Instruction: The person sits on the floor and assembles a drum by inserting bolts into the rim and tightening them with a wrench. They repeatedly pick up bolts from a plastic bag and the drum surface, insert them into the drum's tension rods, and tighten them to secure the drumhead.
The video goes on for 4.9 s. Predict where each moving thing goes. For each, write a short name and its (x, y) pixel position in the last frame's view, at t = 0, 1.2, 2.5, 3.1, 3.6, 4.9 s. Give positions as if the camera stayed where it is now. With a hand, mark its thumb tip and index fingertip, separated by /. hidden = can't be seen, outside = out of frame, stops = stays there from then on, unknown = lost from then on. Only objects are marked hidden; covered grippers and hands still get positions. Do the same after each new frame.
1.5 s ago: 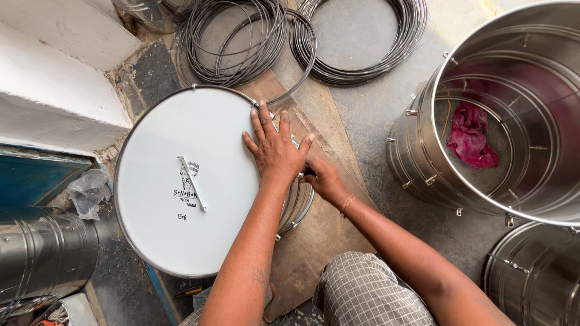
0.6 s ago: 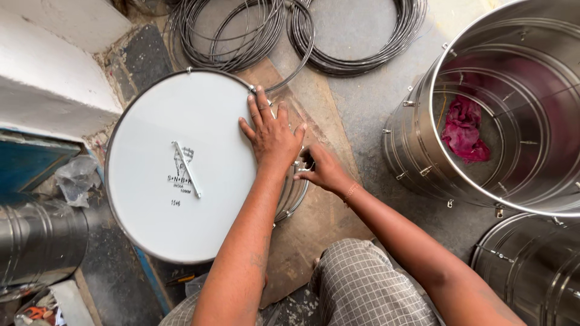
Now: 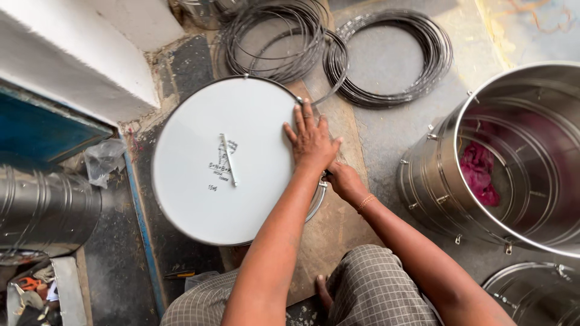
silver hooked tension bolt: (229, 160) (209, 174) (251, 165) (245, 167) (358, 144) (325, 174)
left hand: (341, 140)/(322, 116) (220, 173)/(216, 176) (257, 172)/(248, 172) (261, 178)/(250, 179) (164, 182)/(161, 182) (176, 212)/(169, 210)
right hand: (326, 178)/(324, 171) (240, 200)/(239, 190) (266, 193)/(272, 181) (265, 176)/(267, 172) (354, 128)/(358, 136) (324, 172)/(332, 168)

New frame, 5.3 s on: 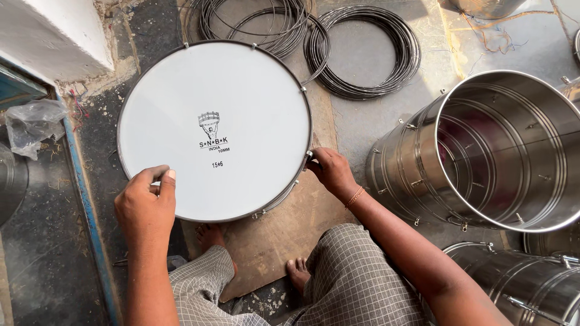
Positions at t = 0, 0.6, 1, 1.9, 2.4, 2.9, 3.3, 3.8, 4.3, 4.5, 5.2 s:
silver hooked tension bolt: (310, 157) (305, 158) (304, 157) (318, 158) (321, 156) (322, 155) (322, 156) (317, 156) stops
left hand: (171, 173)/(164, 171) (274, 160)/(268, 157) (300, 143)/(292, 133) (325, 135)/(316, 98) stops
right hand: (306, 164)/(314, 158) (300, 164)/(308, 158) (315, 169)/(318, 163) (302, 169)/(307, 158) (303, 167)/(308, 149) (304, 169)/(309, 149) (302, 167)/(308, 150) (300, 173)/(304, 157) (333, 143)/(346, 127) (305, 172)/(315, 157) (301, 171)/(304, 154)

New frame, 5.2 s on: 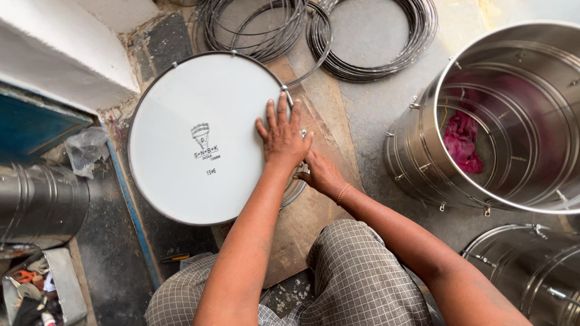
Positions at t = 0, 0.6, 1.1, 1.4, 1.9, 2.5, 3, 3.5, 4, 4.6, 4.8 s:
bunch of silver hooked bolts: hidden hidden hidden (182, 304) (182, 304) hidden hidden (177, 309) (102, 288) (190, 152) (190, 146)
clear plastic bag of bolts: (195, 263) (195, 263) (195, 263) (195, 263) (197, 304) (203, 311) (198, 311) (193, 312) (175, 302) stops
left hand: (311, 134)/(297, 99) (186, 125)/(150, 114) (226, 212)/(228, 209) (265, 233)/(275, 228) (197, 270)/(198, 271) (211, 290)/(211, 286) (199, 290)/(201, 289) (185, 302)/(185, 297) (115, 270)/(126, 271) (217, 142)/(201, 136) (218, 140)/(202, 136)
right hand: (299, 173)/(300, 155) (298, 175)/(305, 169) (326, 170)/(331, 166) (317, 138)/(318, 126) (320, 200)/(324, 189) (240, 247)/(242, 238) (230, 248)/(232, 240) (244, 247)/(244, 236) (335, 200)/(343, 190) (305, 204)/(308, 193) (301, 205)/(305, 194)

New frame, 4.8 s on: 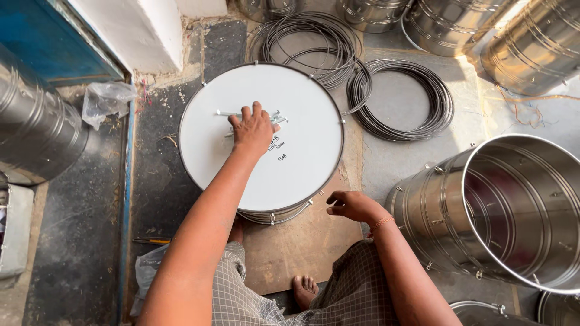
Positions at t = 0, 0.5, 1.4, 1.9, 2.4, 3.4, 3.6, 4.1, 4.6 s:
silver hooked tension bolt: hidden (259, 130) (262, 143) (265, 148) (282, 157) (263, 157) (269, 161) (256, 149) (371, 158)
left hand: (277, 127)/(262, 118) (268, 110)/(277, 135) (280, 145)/(276, 149) (280, 149)/(277, 151) (295, 165)/(288, 165) (280, 167)/(273, 167) (286, 170)/(278, 169) (278, 158)/(269, 160) (197, 140)/(198, 147)
right hand: (329, 210)/(331, 203) (320, 158)/(319, 148) (286, 174)/(291, 158) (295, 171)/(293, 158) (287, 183)/(296, 174) (274, 193)/(283, 180) (274, 195)/(285, 177) (281, 191)/(291, 183) (374, 148)/(367, 157)

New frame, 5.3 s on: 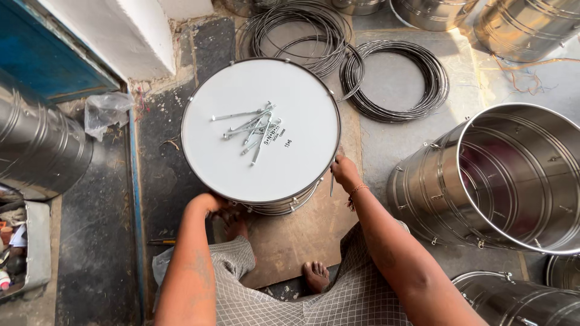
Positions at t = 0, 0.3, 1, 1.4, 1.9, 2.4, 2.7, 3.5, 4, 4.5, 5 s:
steel drum with white drumhead: (261, 135) (258, 130) (258, 123) stops
silver hooked tension bolt: (333, 174) (349, 147) (349, 144) (345, 148) (339, 146) (335, 144) (338, 142) (337, 141) (335, 148) (343, 147) (342, 146)
left hand: (233, 200)/(230, 207) (268, 235)/(250, 234) (300, 231)/(286, 225) (299, 233)/(286, 225) (300, 233)/(287, 226) (315, 205)/(307, 199) (338, 152)/(334, 132) (336, 133)/(329, 128) (366, 114)/(356, 82) (361, 127)/(355, 89) (355, 128)/(350, 92)
right hand: (333, 162)/(334, 166) (346, 140)/(352, 145) (342, 147)/(350, 147) (338, 152)/(344, 148) (333, 156)/(339, 146) (331, 156)/(339, 143) (333, 149)/(337, 142) (348, 153)/(352, 154) (328, 163)/(333, 158) (330, 156)/(338, 147) (327, 162)/(334, 142)

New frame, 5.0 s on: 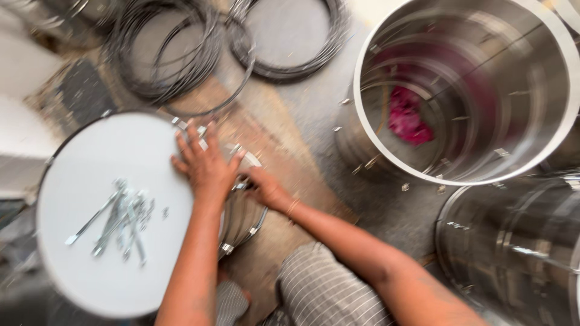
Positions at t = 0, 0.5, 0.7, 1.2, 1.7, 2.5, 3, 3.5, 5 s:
steel drum with white drumhead: (140, 214) (140, 214) (140, 214) (140, 214) (140, 214) (140, 214) (140, 214) (141, 220) (152, 222)
silver hooked tension bolt: (241, 184) (240, 189) (240, 190) (242, 188) (242, 186) (239, 187) (222, 194) (201, 203) hidden
silver hooked tension bolt: hidden hidden hidden hidden hidden hidden hidden (126, 233) (139, 210)
left hand: (243, 156)/(211, 124) (242, 158)/(211, 130) (243, 158)/(212, 130) (240, 154)/(209, 125) (241, 153)/(212, 125) (241, 154)/(213, 127) (246, 152)/(215, 126) (153, 239)/(140, 239) (145, 215)/(156, 214)
right hand: (248, 193)/(239, 174) (248, 189)/(237, 174) (247, 197)/(241, 178) (266, 146)/(264, 132) (246, 193)/(245, 177) (245, 190)/(245, 177) (255, 182)/(253, 179) (214, 199)/(217, 187) (180, 219)/(182, 209)

